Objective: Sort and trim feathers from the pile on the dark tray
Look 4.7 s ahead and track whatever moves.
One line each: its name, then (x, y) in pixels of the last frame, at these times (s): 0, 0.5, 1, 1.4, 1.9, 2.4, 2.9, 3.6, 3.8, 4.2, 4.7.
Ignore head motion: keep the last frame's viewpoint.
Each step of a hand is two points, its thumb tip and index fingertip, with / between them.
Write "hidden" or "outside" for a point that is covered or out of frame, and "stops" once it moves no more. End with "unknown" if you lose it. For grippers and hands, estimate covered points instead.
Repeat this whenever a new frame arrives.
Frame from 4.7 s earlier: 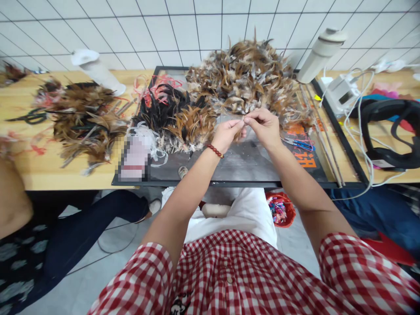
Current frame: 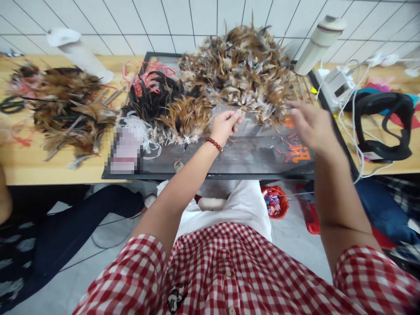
blue thread snips: hidden hidden hidden hidden hidden (237, 134) (237, 134) (237, 134) (238, 134) (246, 139) (247, 132)
small bunch of feathers: (239, 116) (239, 109) (240, 114) (238, 118) (226, 110) (235, 114) (239, 122) (237, 116) (227, 107) (217, 108) (228, 106)
left hand: (242, 111)/(240, 118) (239, 111)/(240, 114) (239, 112)/(239, 117) (236, 117)/(235, 121) (228, 106)/(231, 109) (237, 111)/(237, 117) (242, 121)/(239, 126) (242, 115)/(238, 122) (233, 100)/(231, 110) (220, 97)/(222, 107) (232, 103)/(231, 110)
right hand: (291, 109)/(281, 106) (239, 110)/(237, 113) (241, 113)/(236, 115) (237, 117)/(236, 120) (235, 124)/(234, 123) (240, 116)/(236, 109) (237, 122)/(236, 115) (236, 120)/(239, 122) (232, 137)/(232, 134) (241, 137)/(245, 134) (247, 112)/(243, 116)

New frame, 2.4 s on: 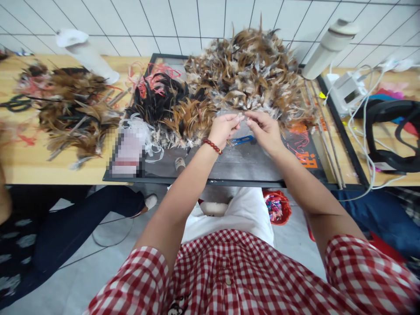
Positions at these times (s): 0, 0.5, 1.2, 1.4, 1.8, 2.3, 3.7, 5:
blue thread snips: (241, 140) (241, 140) (241, 140) (242, 139) (251, 146) (252, 140) stops
small bunch of feathers: (240, 119) (244, 128) (243, 121) (233, 112) (222, 112) (234, 111) (237, 113) (241, 120)
left hand: (243, 117)/(243, 122) (248, 126)/(244, 132) (248, 120)/(244, 127) (240, 105)/(237, 116) (226, 101)/(227, 111) (238, 108)/(236, 115) (242, 108)/(240, 119) (244, 115)/(240, 125)
right hand: (246, 121)/(242, 114) (242, 127)/(241, 120) (242, 125)/(244, 127) (236, 142)/(237, 139) (246, 143)/(250, 139) (252, 117)/(249, 120) (241, 110)/(240, 114) (248, 128)/(241, 131)

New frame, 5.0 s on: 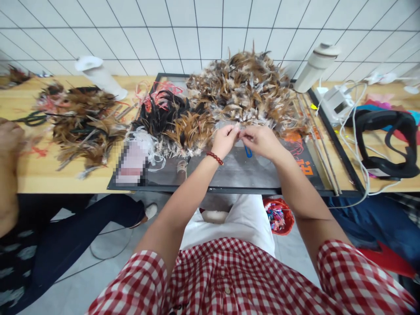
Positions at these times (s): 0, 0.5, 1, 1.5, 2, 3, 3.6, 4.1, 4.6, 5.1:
right hand: (244, 138)/(239, 141) (244, 130)/(239, 121) (243, 127)/(237, 122) (248, 118)/(247, 124) (246, 125)/(235, 118) (240, 126)/(240, 129) (244, 125)/(239, 122) (242, 125)/(237, 121) (240, 131)/(237, 120) (242, 130)/(244, 130)

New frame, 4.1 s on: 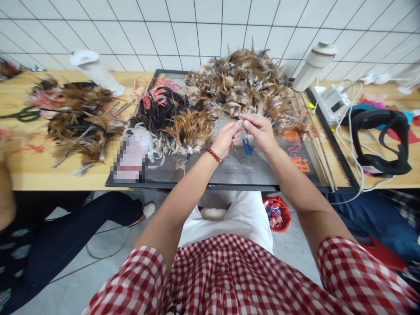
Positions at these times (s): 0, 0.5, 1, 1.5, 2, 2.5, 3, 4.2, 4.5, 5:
small bunch of feathers: (240, 128) (240, 127) (240, 126) (239, 125) (241, 133) (225, 124) (230, 122) (238, 128) (239, 128) (231, 124)
brown and white feather: hidden hidden hidden hidden hidden (255, 131) (245, 125) (243, 129) (242, 127) (249, 136)
left hand: (243, 118)/(240, 130) (246, 121)/(238, 132) (243, 123)/(242, 129) (242, 124)/(240, 131) (250, 125)/(245, 134) (227, 108)/(229, 119) (233, 113)/(234, 123) (244, 121)/(241, 130) (246, 122)/(241, 132) (234, 116)/(234, 124)
right hand: (242, 122)/(237, 118) (239, 128)/(237, 117) (241, 127)/(244, 127) (245, 117)/(241, 120) (242, 123)/(243, 128) (252, 123)/(256, 125) (241, 123)/(248, 128) (243, 122)/(245, 125) (241, 121)/(244, 124) (250, 142)/(256, 143)

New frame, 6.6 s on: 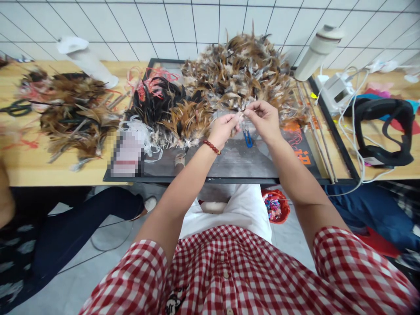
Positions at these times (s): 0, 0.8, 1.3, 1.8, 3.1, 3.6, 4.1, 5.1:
small bunch of feathers: (238, 118) (234, 118) (225, 116) (221, 116) (243, 124) (240, 123) (217, 110) (227, 115)
left hand: (245, 113)/(240, 123) (236, 116)/(237, 121) (228, 112)/(228, 116) (225, 106)/(224, 114) (243, 123)/(241, 131) (242, 121)/(241, 128) (219, 103)/(223, 111) (231, 109)/(231, 115)
right hand: (241, 107)/(242, 111) (255, 105)/(254, 109) (259, 112)/(253, 109) (249, 108)/(251, 102) (257, 93)/(256, 97) (156, 132)/(161, 139) (239, 113)/(237, 112) (226, 117)/(232, 122)

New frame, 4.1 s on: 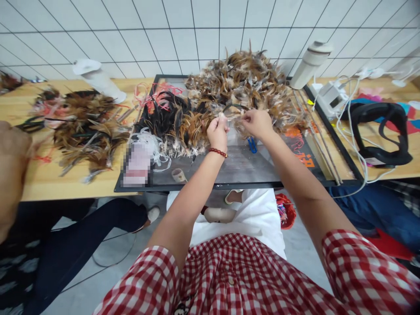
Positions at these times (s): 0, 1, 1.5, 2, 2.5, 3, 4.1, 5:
small bunch of feathers: (222, 119) (232, 124) (231, 125) (238, 128) (237, 126) (225, 119) (238, 125) (233, 127)
left hand: (224, 112)/(228, 120) (235, 118)/(235, 123) (233, 119)/(234, 124) (240, 124)/(238, 133) (238, 123)/(239, 129) (227, 112)/(229, 120) (241, 123)/(239, 131) (233, 118)/(233, 124)
right hand: (242, 121)/(240, 120) (231, 126)/(237, 130) (230, 125)/(236, 127) (236, 124)/(235, 123) (236, 121)/(240, 123) (244, 136)/(243, 135) (241, 122)/(235, 114) (238, 124)/(234, 126)

